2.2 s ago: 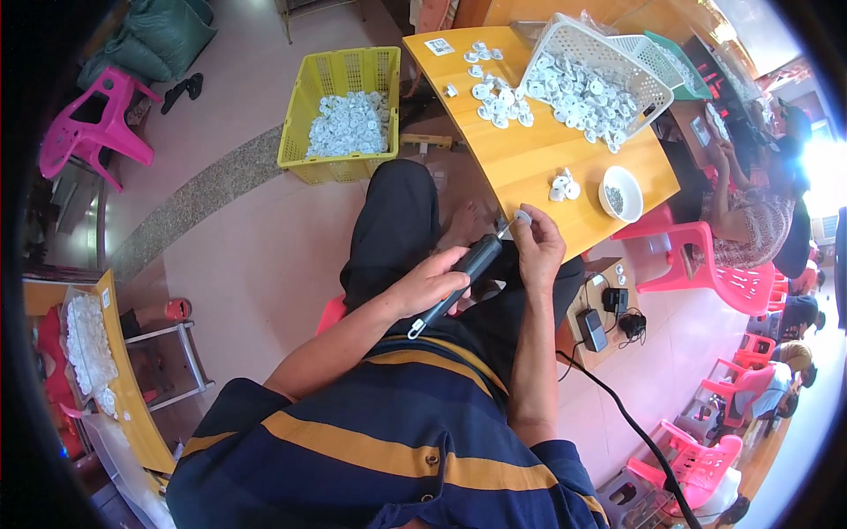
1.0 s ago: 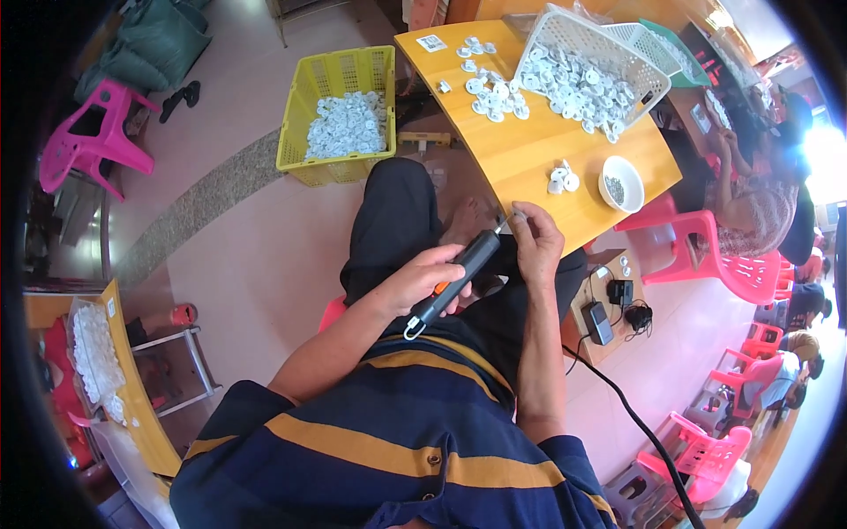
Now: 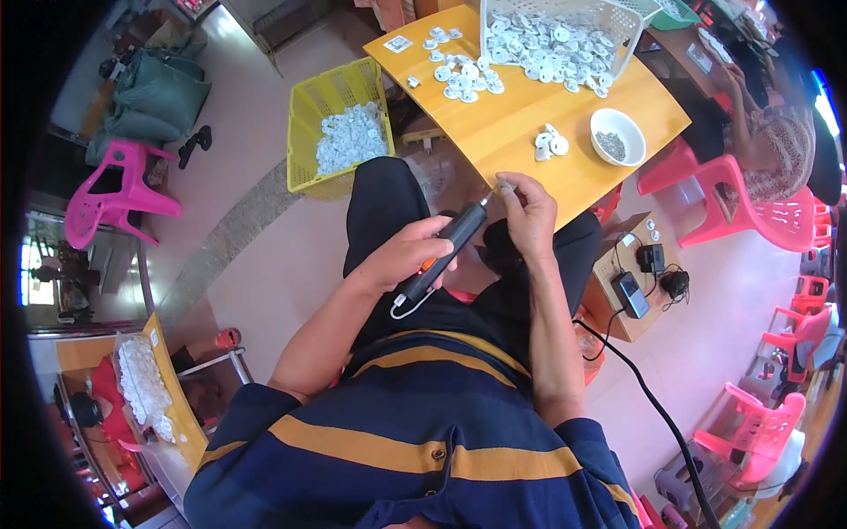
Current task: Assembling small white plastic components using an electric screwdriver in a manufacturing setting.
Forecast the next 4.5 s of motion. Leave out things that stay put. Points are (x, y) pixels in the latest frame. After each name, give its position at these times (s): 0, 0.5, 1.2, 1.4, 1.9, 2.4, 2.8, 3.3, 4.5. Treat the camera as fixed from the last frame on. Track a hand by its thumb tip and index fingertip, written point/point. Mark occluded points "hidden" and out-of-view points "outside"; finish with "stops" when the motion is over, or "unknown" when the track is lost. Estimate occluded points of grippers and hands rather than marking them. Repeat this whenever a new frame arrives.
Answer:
black electric screwdriver: (445, 251) (446, 246) (452, 254) (444, 257) (441, 255) (446, 256) (445, 256) (446, 256) (459, 266)
small white plastic component: (506, 185) (505, 184) (515, 177) (517, 174) (508, 126) (498, 83) stops
left hand: (450, 247)/(465, 237) (452, 245)/(464, 232) (450, 243)/(475, 239) (439, 249)/(465, 238) (441, 257)/(459, 236) (450, 266)/(463, 241) (449, 265)/(461, 241) (450, 266)/(464, 241) (460, 275)/(473, 245)
right hand: (504, 189)/(502, 177) (503, 187)/(501, 174) (512, 179)/(509, 167) (514, 174)/(514, 164) (505, 112)/(503, 93) (617, 126)/(621, 121) (607, 140)/(610, 139) (596, 143)/(600, 145) (515, 197)/(515, 188)

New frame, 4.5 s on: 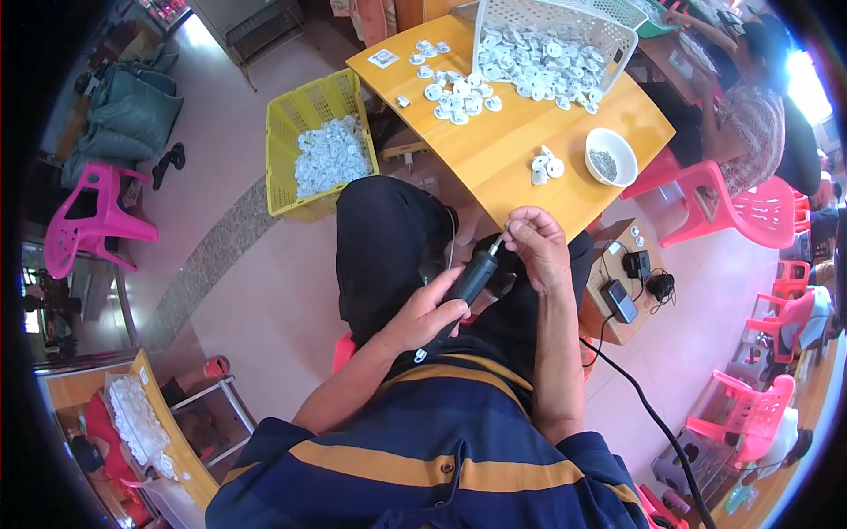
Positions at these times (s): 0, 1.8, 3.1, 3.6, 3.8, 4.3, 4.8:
black electric screwdriver: (462, 295) (447, 286) (458, 286) (458, 285) (458, 285) (458, 285) (453, 291)
small white plastic component: (539, 177) (542, 191) (508, 206) (507, 207) (507, 207) (506, 209) (501, 213)
left hand: (464, 305)/(473, 272) (450, 293)/(460, 263) stops
right hand: (514, 222)/(514, 213) (541, 189)/(547, 187) (504, 207)/(502, 197) (502, 208)/(500, 198) (502, 208)/(500, 198) (501, 209)/(500, 200) (499, 216)/(495, 204)

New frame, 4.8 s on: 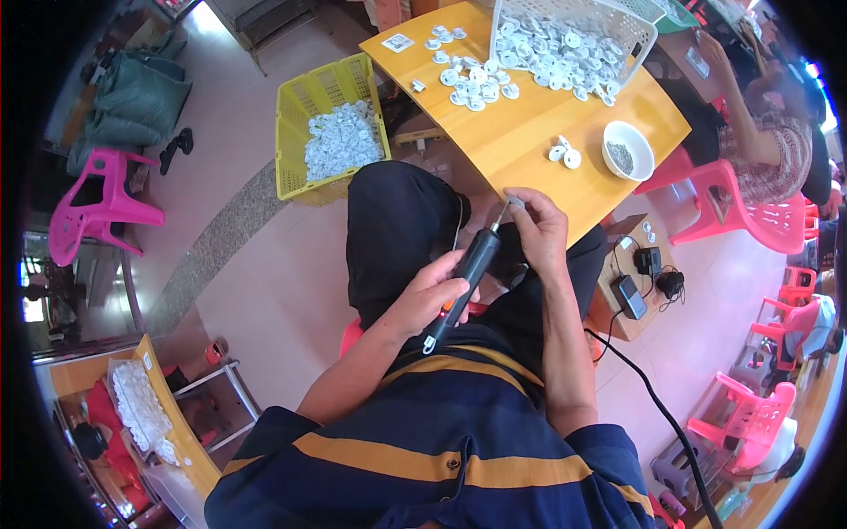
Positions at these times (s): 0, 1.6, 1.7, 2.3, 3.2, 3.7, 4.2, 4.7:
black electric screwdriver: (464, 280) (457, 269) (457, 269) (467, 270) (456, 254) stops
small white plastic component: (515, 202) (515, 199) (515, 198) (519, 196) (520, 118) (519, 81) stops
left hand: (466, 285)/(480, 259) (460, 269)/(476, 251) (460, 268)/(476, 251) (466, 267)/(483, 254) (451, 248)/(472, 239) stops
right hand: (513, 205)/(509, 193) (509, 201)/(506, 189) (509, 202)/(506, 189) (510, 199)/(508, 187) (517, 127)/(535, 114) (618, 133)/(620, 129) (614, 146)/(618, 145) (617, 138)/(623, 139)

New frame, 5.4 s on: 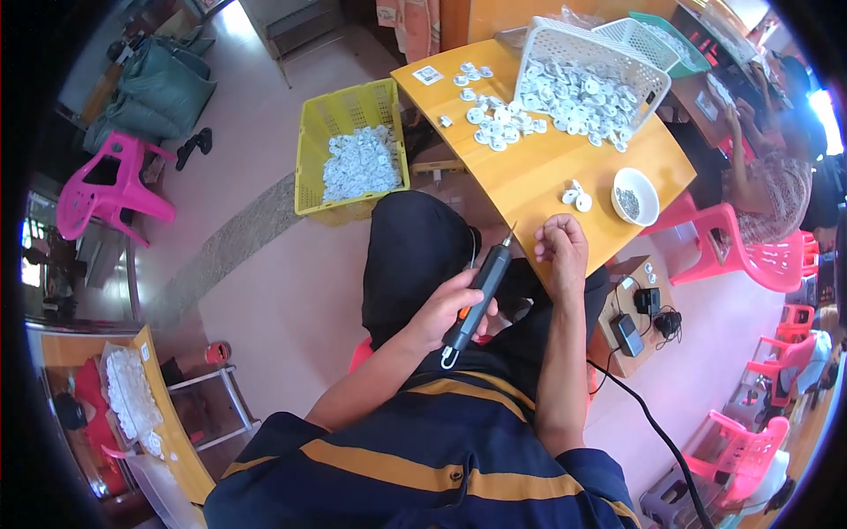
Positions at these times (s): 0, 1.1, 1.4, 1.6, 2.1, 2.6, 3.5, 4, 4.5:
black electric screwdriver: (479, 295) (496, 308) (495, 309) (495, 310) (495, 309) (493, 309) (493, 315) (490, 307) (488, 306)
left hand: (478, 294)/(494, 278) (497, 323)/(512, 290) (498, 325)/(513, 295) (498, 327)/(513, 296) (498, 324)/(512, 292) (495, 325)/(509, 293) (495, 325)/(514, 306) (490, 316)/(507, 292) (490, 314)/(506, 291)
right hand: (549, 224)/(547, 226) (552, 245)/(548, 244) (549, 247)/(545, 246) (554, 244)/(550, 242) (554, 245)/(557, 238) (553, 246)/(556, 242) (549, 253)/(548, 238) (588, 211)/(596, 200) (580, 209)/(585, 207)

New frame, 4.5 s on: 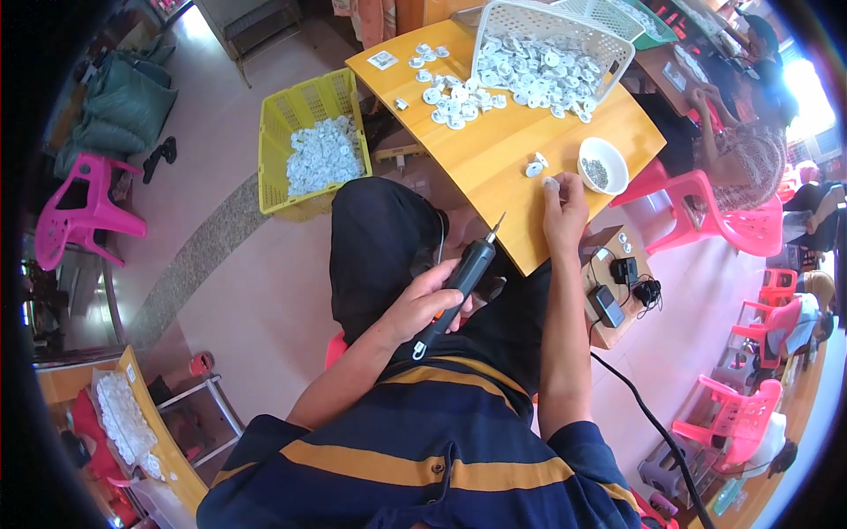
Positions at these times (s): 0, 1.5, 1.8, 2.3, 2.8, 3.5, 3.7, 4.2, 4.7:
small white plastic component: (552, 183) (516, 209) stops
right hand: (547, 183)/(552, 181) (514, 210)/(514, 202) (514, 212)/(513, 203) (512, 213)/(513, 204) (517, 208)/(520, 197) (507, 198)/(506, 207) (509, 197)/(506, 206) (507, 206)/(507, 215) (515, 212)/(509, 201)

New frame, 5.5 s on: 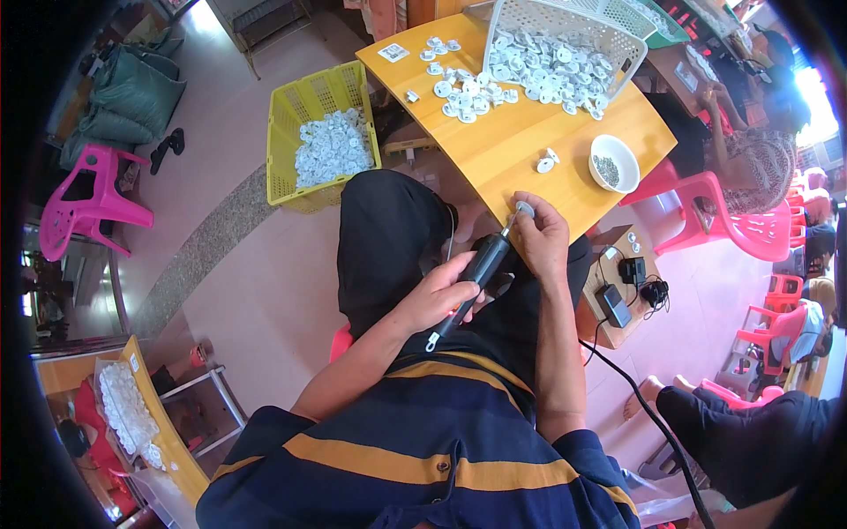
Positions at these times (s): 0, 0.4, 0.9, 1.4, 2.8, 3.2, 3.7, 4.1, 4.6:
black electric screwdriver: (472, 280) (473, 280) (473, 282) (469, 284) (463, 278) (465, 275) (468, 275) (439, 258) (434, 253)
small white plastic component: (524, 209) (524, 209) (522, 210) (519, 214) (516, 213) (516, 210) (517, 209) (515, 188) hidden
left hand: (477, 288)/(490, 267) (477, 286)/(491, 265) (477, 287)/(490, 268) (470, 283)/(483, 277) (465, 273)/(481, 265) (466, 273)/(479, 266) (470, 275)/(483, 266) (439, 251)/(454, 238) (435, 247)/(448, 236)
right hand: (519, 210)/(515, 198) (519, 210)/(516, 197) (517, 214)/(513, 202) (515, 216)/(511, 202) (514, 215)/(509, 200) (514, 214)/(510, 198) (514, 212)/(510, 197) (510, 190)/(513, 188) (519, 139)/(529, 120)

